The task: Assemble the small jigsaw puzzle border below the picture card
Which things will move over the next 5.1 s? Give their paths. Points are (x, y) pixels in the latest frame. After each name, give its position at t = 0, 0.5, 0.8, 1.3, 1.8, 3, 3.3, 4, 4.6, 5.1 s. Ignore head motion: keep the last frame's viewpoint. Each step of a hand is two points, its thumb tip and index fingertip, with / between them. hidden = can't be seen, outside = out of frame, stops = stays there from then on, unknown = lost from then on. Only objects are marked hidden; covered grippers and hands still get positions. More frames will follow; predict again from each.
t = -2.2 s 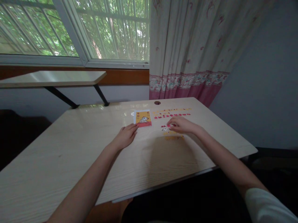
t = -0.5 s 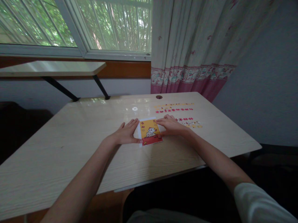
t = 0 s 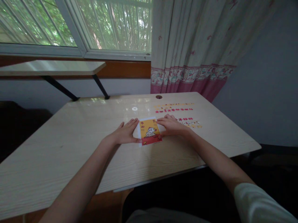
yellow and red picture card: (149, 131) (149, 131) (150, 131) (150, 130) (149, 129) (145, 113) stops
small yellow jigsaw piece with red mark: hidden hidden hidden hidden hidden hidden hidden (177, 106) (155, 122) (150, 123)
left hand: (142, 141)/(139, 120) (141, 141)/(140, 122) (141, 141)/(140, 124) (142, 140)/(140, 125) (142, 143)/(140, 126) (138, 128)/(139, 126) (138, 127)/(139, 123) (138, 126)/(139, 122) (150, 125)/(150, 125) (148, 123)/(147, 126)
right hand: (159, 138)/(155, 123) (159, 137)/(155, 123) (158, 137)/(156, 125) (157, 136)/(155, 124) (157, 136)/(154, 123) (178, 105)/(175, 104) (178, 106)/(176, 105) (178, 105)/(178, 105) (154, 120)/(156, 121) (153, 125)/(153, 123)

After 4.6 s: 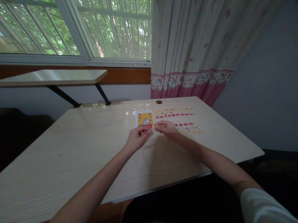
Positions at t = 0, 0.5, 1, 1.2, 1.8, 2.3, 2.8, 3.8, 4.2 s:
small yellow jigsaw piece with red mark: (155, 128) (150, 129) (151, 133) (152, 130) (151, 131) (138, 126) (137, 137) stops
right hand: (154, 127)/(156, 128) (153, 131)/(153, 129) (153, 136)/(150, 132) (154, 133)/(152, 130) (154, 134)/(153, 129) (156, 131)/(155, 130) (156, 135)/(155, 136) (155, 137)/(154, 138) (155, 137)/(154, 138)

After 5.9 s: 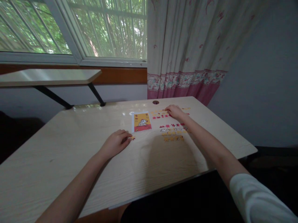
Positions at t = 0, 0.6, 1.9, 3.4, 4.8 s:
small yellow jigsaw piece with red mark: hidden hidden hidden (183, 110) (153, 134)
right hand: (168, 110)/(165, 110) (169, 111)/(166, 111) (193, 115)/(188, 114) (183, 110)/(182, 110) (153, 134)/(155, 133)

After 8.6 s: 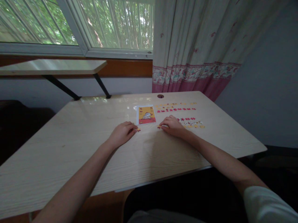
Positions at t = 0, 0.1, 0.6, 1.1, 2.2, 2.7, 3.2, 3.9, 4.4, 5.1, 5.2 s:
right hand: (161, 127)/(160, 127) (161, 127)/(160, 127) (161, 127)/(160, 127) (161, 127)/(160, 126) (190, 111)/(189, 111) (200, 110)/(199, 111) (194, 111)/(191, 109) (190, 110)/(189, 109) (190, 106)/(188, 105) (186, 105)/(185, 104) (186, 104)/(184, 103)

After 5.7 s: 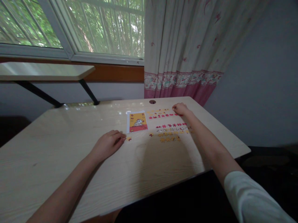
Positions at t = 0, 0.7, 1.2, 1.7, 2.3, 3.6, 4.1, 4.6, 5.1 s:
small yellow jigsaw edge piece: (173, 109) (173, 110) (156, 114) (132, 135) (131, 136) (131, 137) (154, 114) (171, 110) (172, 109)
right hand: (173, 109)/(173, 108) (174, 111)/(173, 110) (158, 116)/(156, 114) (135, 136)/(132, 136) (134, 136)/(132, 137) (135, 136)/(132, 137) (155, 116)/(153, 115) (172, 109)/(172, 109) (173, 109)/(172, 109)

